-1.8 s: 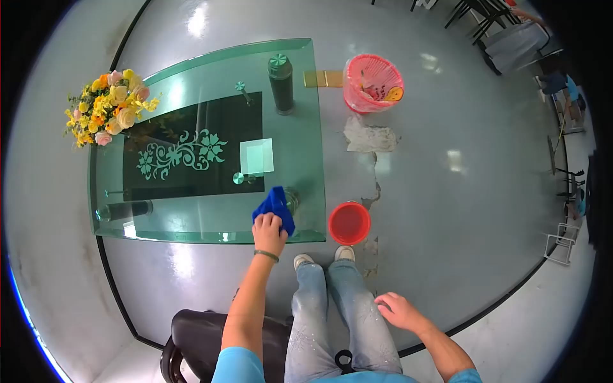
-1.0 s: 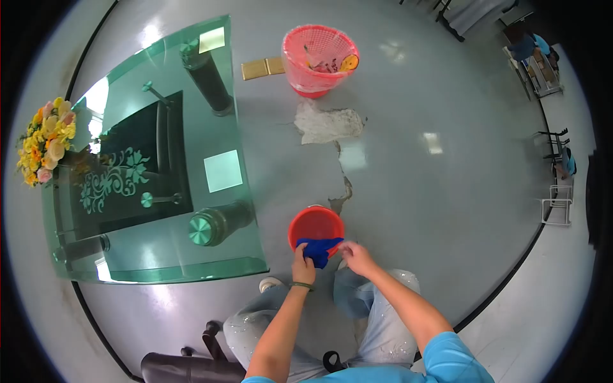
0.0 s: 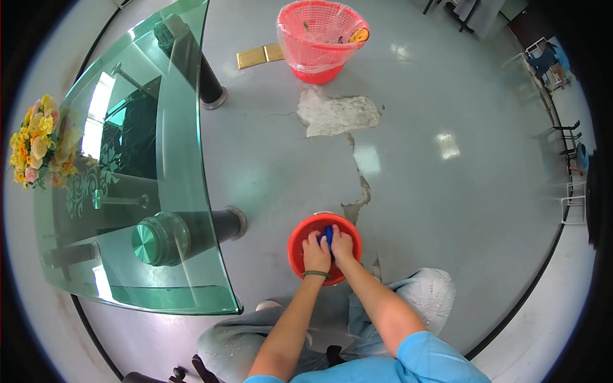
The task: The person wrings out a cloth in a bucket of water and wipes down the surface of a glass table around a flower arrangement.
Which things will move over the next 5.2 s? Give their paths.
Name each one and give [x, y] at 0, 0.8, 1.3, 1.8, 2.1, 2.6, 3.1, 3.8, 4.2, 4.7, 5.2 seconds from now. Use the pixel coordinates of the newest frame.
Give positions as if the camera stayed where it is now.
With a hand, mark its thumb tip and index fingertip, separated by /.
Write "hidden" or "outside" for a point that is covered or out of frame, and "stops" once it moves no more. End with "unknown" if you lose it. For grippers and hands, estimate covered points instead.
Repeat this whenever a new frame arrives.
blue cleaning cloth: [328, 236] [330, 261] [334, 263] [338, 258] [341, 260] [339, 265] [330, 265] [332, 260] [331, 254] [139, 215] [171, 104]
left hand: [325, 238]/[318, 234] [317, 247]/[322, 247] [330, 245]/[325, 243] [340, 270]/[324, 229] [333, 275]/[338, 235] [329, 265]/[331, 246] [325, 264]/[322, 250] [335, 263]/[331, 251] [341, 246]/[330, 235] [165, 230]/[124, 202] [191, 110]/[153, 95]
right hand: [333, 228]/[330, 237] [331, 243]/[331, 243] [329, 238]/[318, 247] [331, 234]/[326, 242] [340, 264]/[324, 253] [332, 285]/[329, 270] [331, 274]/[333, 253] [335, 263]/[334, 249] [332, 285]/[331, 244] [561, 326]/[570, 249] unknown

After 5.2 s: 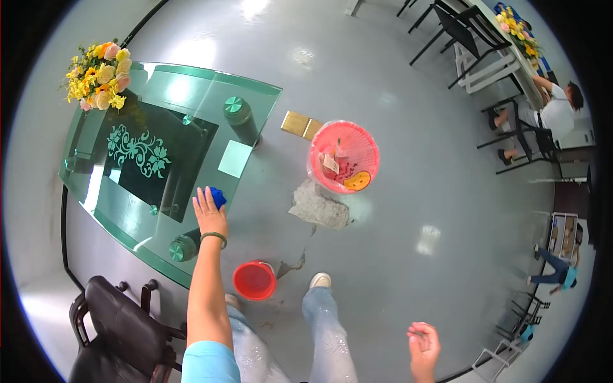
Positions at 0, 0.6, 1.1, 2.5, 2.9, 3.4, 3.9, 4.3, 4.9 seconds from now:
blue cleaning cloth: [214, 198] [217, 164] [233, 120] [226, 104] [217, 85] [212, 92] [197, 42] [170, 59] [186, 67]
left hand: [222, 206]/[206, 187] [229, 165]/[205, 159] [245, 120]/[221, 116] [231, 105]/[229, 117] [234, 95]/[234, 103] [227, 91]/[222, 103] [210, 49]/[201, 61] [192, 76]/[186, 84] [225, 70]/[218, 73]
right hand: [407, 340]/[412, 329] [486, 143]/[485, 136] [422, 31]/[417, 28] [206, 64]/[200, 72] [197, 81]/[199, 85] [195, 95]/[190, 103] [174, 43]/[169, 45] [154, 48]/[146, 53] [159, 58]/[157, 59]

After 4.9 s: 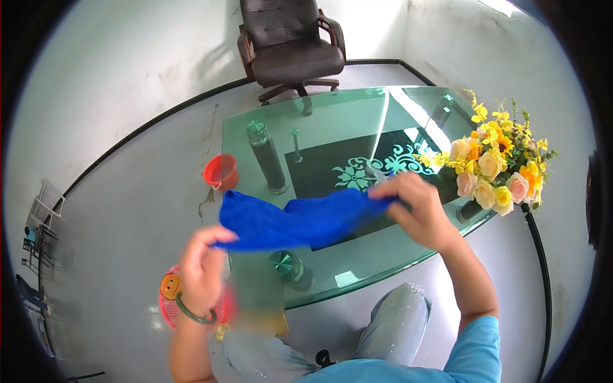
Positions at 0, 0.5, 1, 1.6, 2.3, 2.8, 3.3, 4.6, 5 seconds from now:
blue cleaning cloth: [297, 221] [305, 239] [290, 235] [283, 243] [270, 270] [315, 238] [254, 224] [390, 218] [271, 258]
left hand: [220, 246]/[227, 237] [250, 273]/[235, 250] [287, 284]/[280, 264] [220, 244]/[215, 237] [332, 318]/[333, 313] [310, 312]/[308, 293] [312, 310]/[311, 302] [312, 312]/[309, 303] [314, 308]/[309, 297]
right hand: [390, 209]/[378, 197] [357, 205]/[353, 180] [351, 221]/[344, 211] [340, 181]/[344, 177] [255, 281]/[253, 252] [303, 240]/[298, 215] [240, 231]/[236, 207] [373, 214]/[382, 191] [262, 274]/[251, 252]

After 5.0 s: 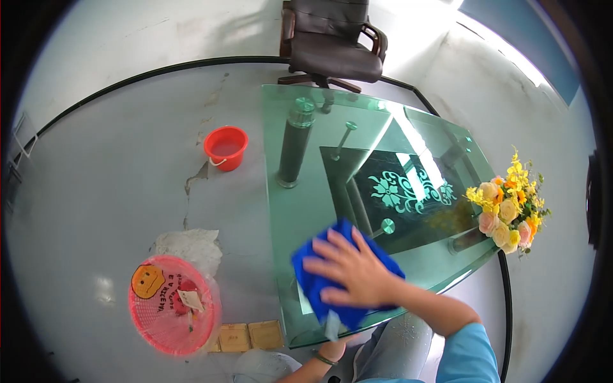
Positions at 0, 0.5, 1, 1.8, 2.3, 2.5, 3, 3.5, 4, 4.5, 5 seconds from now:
blue cleaning cloth: [343, 273] [303, 252] [300, 285] [321, 270] [306, 306] [334, 284] [356, 292] [331, 196] [302, 179] [349, 302] [435, 269]
left hand: [357, 328]/[350, 316] [362, 329]/[361, 323] [366, 329]/[363, 322] [367, 328]/[364, 320] [367, 327]/[363, 318] [367, 327]/[363, 317] [358, 323]/[347, 303] [361, 328]/[359, 321] [362, 328]/[360, 322] [356, 324]/[347, 306] [368, 368]/[380, 358]
right hand: [325, 293]/[311, 262] [283, 270]/[268, 242] [287, 309]/[270, 287] [305, 280]/[298, 240] [294, 330]/[282, 291] [326, 292]/[314, 255] [340, 313]/[332, 277] [311, 194]/[316, 165] [278, 174]/[286, 149] [328, 322]/[322, 288] [417, 273]/[426, 245]

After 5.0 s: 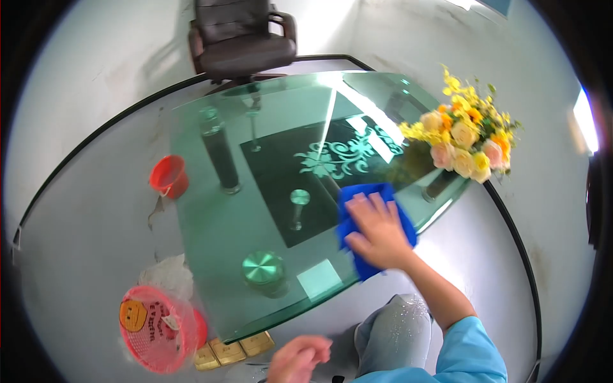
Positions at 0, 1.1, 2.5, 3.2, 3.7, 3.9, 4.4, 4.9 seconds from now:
blue cleaning cloth: [374, 228] [413, 223] [282, 262] [296, 298] [266, 299] [286, 299] [291, 302] [260, 258]
left hand: [306, 358]/[319, 345] [215, 306]/[198, 298] [215, 305]/[195, 288] [218, 304]/[199, 285] stops
right hand: [352, 238]/[353, 205] [412, 245]/[408, 226] [268, 268]/[257, 253] [279, 265]/[271, 264] [266, 281]/[254, 279] [277, 283]/[264, 281] [276, 295]/[271, 288] [271, 230]/[259, 229]

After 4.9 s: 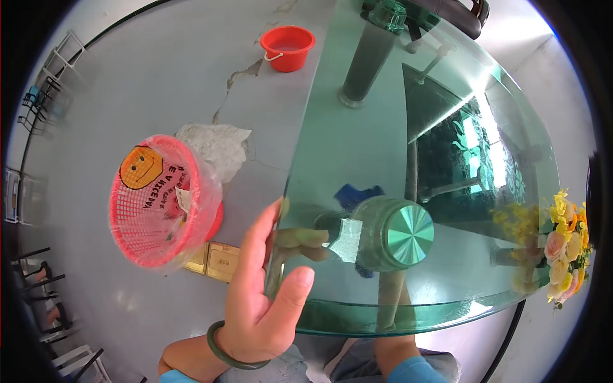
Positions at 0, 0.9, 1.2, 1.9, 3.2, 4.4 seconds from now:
blue cleaning cloth: [358, 201] [337, 204] [329, 263] [418, 270] [508, 218] [454, 212]
left hand: [311, 273]/[285, 203] [312, 274]/[285, 201] [313, 275]/[288, 201] [310, 282]/[288, 206] [199, 256]/[201, 232] [278, 275]/[271, 244]
right hand: [397, 180]/[383, 167] [369, 194]/[350, 189] [340, 255]/[321, 250] [432, 241]/[412, 238] [506, 204]/[511, 195] [435, 229]/[441, 203]

